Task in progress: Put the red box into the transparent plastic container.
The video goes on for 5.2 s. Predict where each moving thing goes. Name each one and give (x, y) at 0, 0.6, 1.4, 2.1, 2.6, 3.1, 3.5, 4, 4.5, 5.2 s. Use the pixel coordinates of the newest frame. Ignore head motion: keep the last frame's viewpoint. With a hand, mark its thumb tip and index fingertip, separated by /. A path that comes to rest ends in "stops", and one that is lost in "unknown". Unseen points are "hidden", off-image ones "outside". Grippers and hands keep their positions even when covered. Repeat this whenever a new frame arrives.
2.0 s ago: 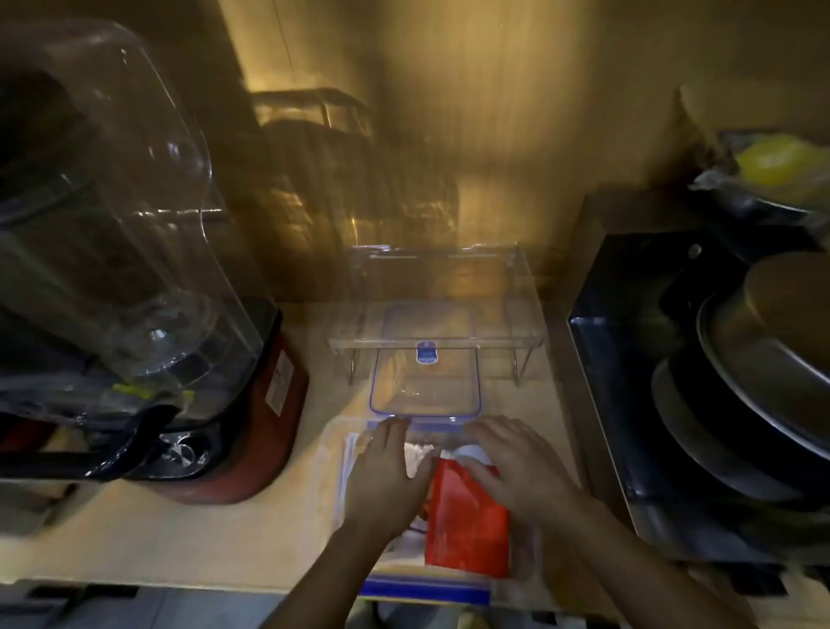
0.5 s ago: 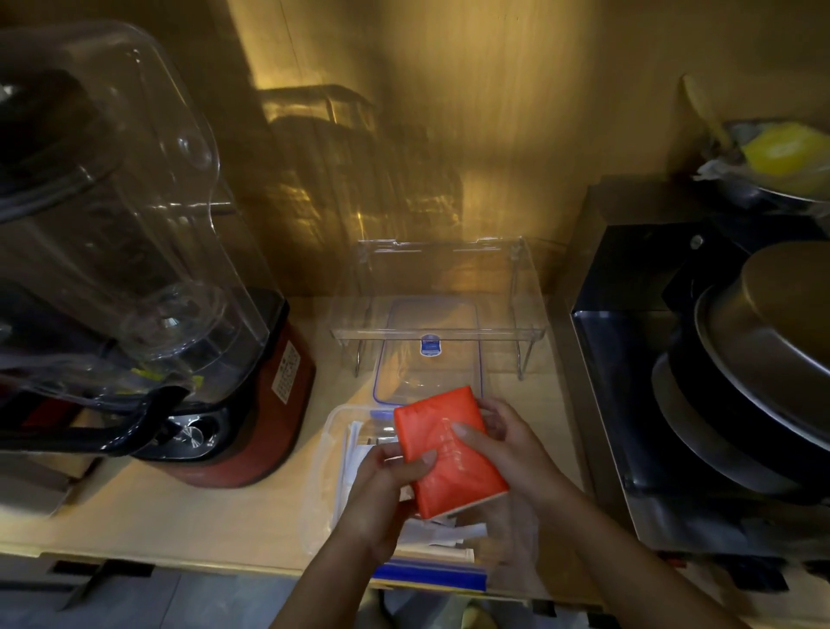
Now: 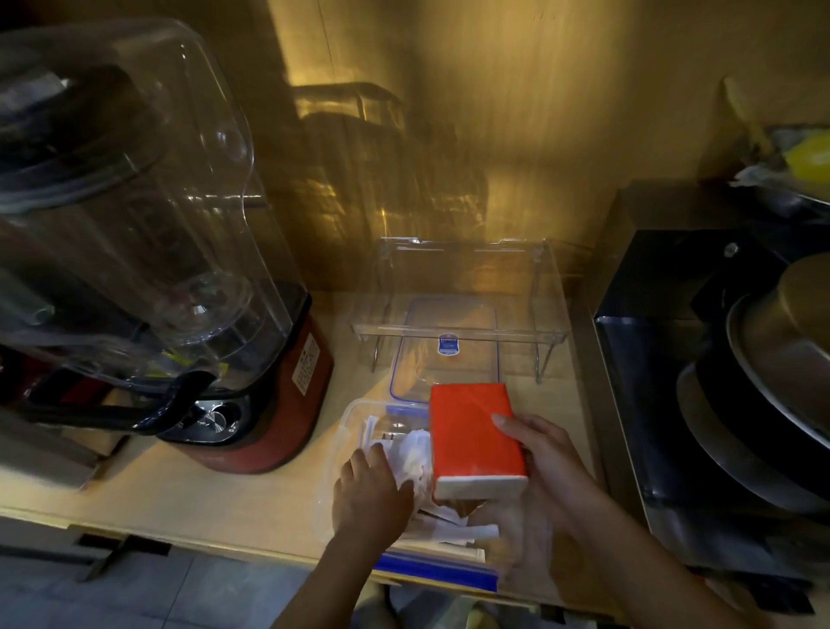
red box: (475, 438) (473, 424) (478, 420) (464, 410) (446, 424) (408, 431) (422, 441) (419, 453) (418, 461) (399, 457)
bunch of long white wrapped sticks: (434, 525) (439, 529) (428, 520) (424, 520) (431, 515) (402, 504) stops
left hand: (410, 472)/(380, 437) (416, 460)/(405, 439) (456, 484)/(440, 449) (481, 492)/(461, 461) (421, 493)/(430, 479) (386, 444)/(372, 416) (399, 444)/(389, 417) (395, 440)/(375, 452) (387, 450)/(368, 433) (391, 486)/(392, 430)
right hand: (493, 417)/(490, 411) (498, 422)/(491, 415) (504, 419)/(494, 410) (491, 409)/(477, 402) (462, 437)/(470, 416) (434, 452)/(449, 431) (429, 469)/(445, 431) (427, 464)/(427, 449) (435, 457)/(437, 462) (419, 449)/(422, 447)

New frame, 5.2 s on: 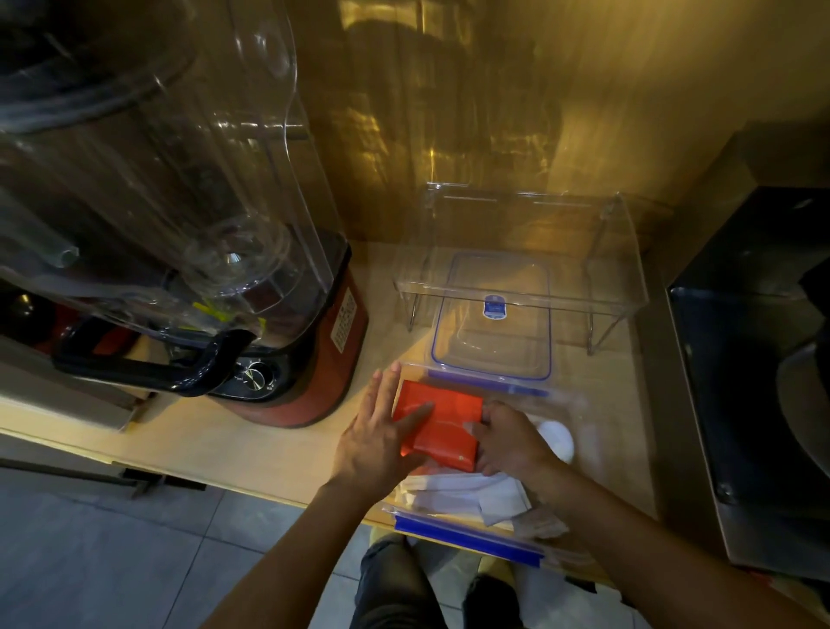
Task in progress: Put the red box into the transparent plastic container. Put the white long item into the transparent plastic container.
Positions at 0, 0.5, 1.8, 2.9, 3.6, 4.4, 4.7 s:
bunch of long white wrapped sticks: (454, 494) (454, 494) (454, 494) (454, 494) (479, 481) (474, 485) (491, 486)
small brown and white packet: (539, 521) (539, 521) (539, 521) (511, 410) (514, 428) stops
white square charger plug: (503, 499) (503, 499) (506, 417) hidden hidden (508, 404) (508, 404)
left hand: (431, 453)/(433, 396) (439, 453)/(430, 390) (433, 449)/(422, 392) (436, 449)/(422, 389) (450, 471)/(458, 450) (450, 473)/(463, 466) (455, 474)/(473, 462)
right hand: (462, 418)/(464, 414) (479, 435)/(467, 426) (540, 452)/(515, 449) (526, 402)/(525, 380) (507, 485)/(483, 457) (478, 504)/(475, 479) (534, 488)/(532, 486)

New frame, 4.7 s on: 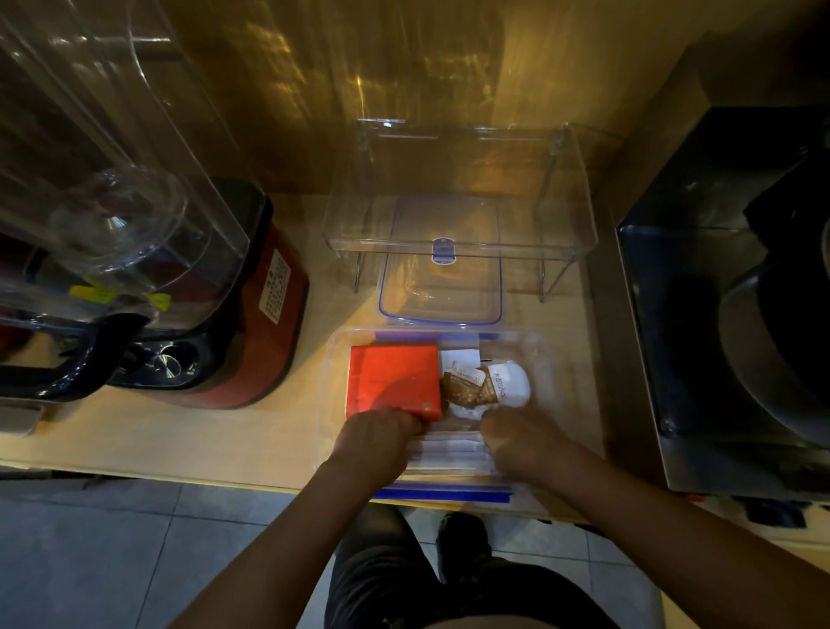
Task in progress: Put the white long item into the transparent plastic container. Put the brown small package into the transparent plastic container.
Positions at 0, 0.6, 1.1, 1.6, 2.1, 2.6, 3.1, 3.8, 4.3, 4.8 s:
bunch of long white wrapped sticks: (444, 450) (439, 451) (436, 451) (438, 454) (433, 452) (432, 454) (425, 451) stops
small brown and white packet: (469, 388) (469, 388) (469, 388) (469, 388) (469, 388) (469, 388) (469, 388) (466, 387) (463, 382) (444, 387)
left hand: (411, 437)/(429, 423) (418, 441)/(437, 424) (410, 437)/(418, 422) (419, 449)/(428, 434) (417, 437)/(417, 426) (419, 446)/(418, 439) (402, 427)/(394, 419) (444, 377)/(443, 370) (458, 369)/(459, 376) (430, 367)/(431, 384)
right hand: (491, 441)/(489, 438) (480, 459)/(487, 459) (475, 455)/(478, 453) (483, 448)/(472, 446) (476, 446)/(469, 439) (477, 453)/(473, 453) (469, 449)/(468, 455) (472, 373)/(476, 366) (473, 373)/(476, 369) (485, 398)/(489, 370)

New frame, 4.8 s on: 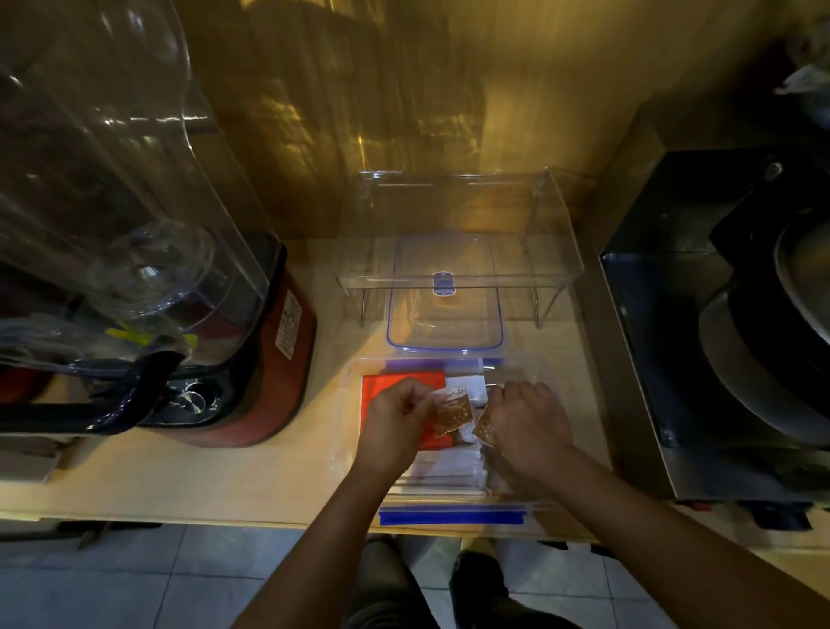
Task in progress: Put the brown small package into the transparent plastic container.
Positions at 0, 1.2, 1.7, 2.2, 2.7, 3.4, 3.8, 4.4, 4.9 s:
small brown and white packet: (453, 411) (471, 385) (462, 417) (473, 425) (417, 401) (414, 402) (440, 409) (465, 440) (475, 436)
small brown and white packet: hidden hidden (500, 439) (485, 433) (473, 428) (491, 417) (483, 428) (474, 441) (482, 440)
left hand: (439, 392)/(441, 407) (443, 390)/(449, 391) (443, 402)/(451, 405) (448, 401)/(454, 405) (391, 390)/(400, 396) (393, 388)/(403, 394) (420, 391)/(431, 396) (444, 410)/(457, 416) (464, 413)/(466, 412)
right hand: (492, 421)/(494, 394) (460, 399)/(458, 390) (472, 404)/(466, 383) (466, 405)/(472, 399) (481, 445)/(475, 418) (486, 404)/(484, 410) (468, 412)/(469, 411) (456, 419)/(469, 411) (458, 409)/(474, 405)

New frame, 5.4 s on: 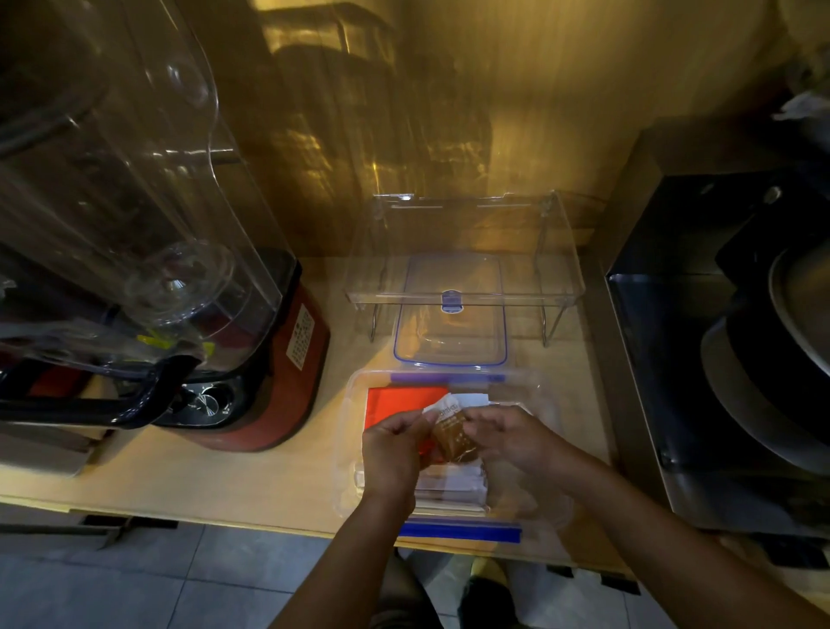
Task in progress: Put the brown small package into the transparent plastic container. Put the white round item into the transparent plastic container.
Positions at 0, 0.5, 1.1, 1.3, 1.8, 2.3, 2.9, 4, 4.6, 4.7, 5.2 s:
small brown and white packet: (451, 431) (486, 452) (514, 495) (513, 495) (512, 492) (515, 507) (512, 496) stops
small brown and white packet: (458, 434) (490, 456) (518, 499) (517, 499) (516, 496) (519, 510) (515, 499) stops
white round item: (517, 418) (517, 418) (517, 418) (517, 418) (517, 418) (517, 418) (517, 418) hidden (482, 432) (482, 432) (473, 441)
left hand: (432, 413)/(442, 418) (465, 429)/(474, 437) (491, 462)/(497, 462) (489, 476)/(490, 474) (482, 467)/(496, 450) (486, 477)/(484, 471) (448, 466)/(460, 417) (469, 455)/(465, 406) stops
right hand: (463, 427)/(446, 425) (486, 420)/(474, 410) (507, 440)/(504, 440) (508, 448)/(511, 442) (508, 449)/(501, 440) (496, 469)/(502, 452) (473, 444)/(475, 441) (505, 419)/(499, 408) (461, 444)/(482, 395) (461, 434)/(485, 388) (470, 456)/(483, 406)

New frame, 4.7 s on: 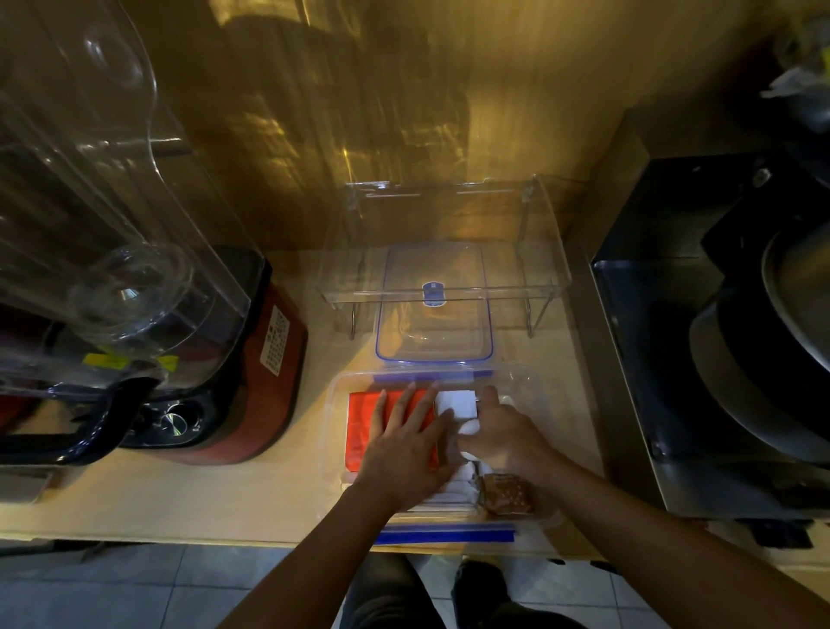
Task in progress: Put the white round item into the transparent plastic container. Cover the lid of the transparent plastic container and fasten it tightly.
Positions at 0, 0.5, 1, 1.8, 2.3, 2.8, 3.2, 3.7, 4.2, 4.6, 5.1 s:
white round item: (471, 431) (462, 439) (461, 442) (459, 446) (461, 440) stops
clear lid with blue rim: (433, 300) (433, 300) (433, 300) (433, 300) (433, 300) (433, 300) (433, 301) (435, 294) (438, 284) (451, 319) (468, 410)
left hand: (462, 457)/(455, 407) (458, 456)/(452, 405) (458, 455)/(452, 407) (461, 462)/(455, 406) (454, 455)/(451, 404) (463, 455)/(455, 407) (375, 331)/(364, 323) (384, 330)/(382, 335) (388, 309)/(395, 311) (417, 356)/(430, 358) (335, 366)/(361, 370)
right hand: (449, 433)/(472, 383) (459, 454)/(471, 401) (448, 454)/(458, 417) (460, 459)/(460, 420) (463, 459)/(467, 393) (460, 448)/(465, 407) (487, 328)/(496, 330) (465, 324)/(480, 314) (489, 313)/(490, 306) (523, 323)/(519, 314) (564, 362)/(544, 341)

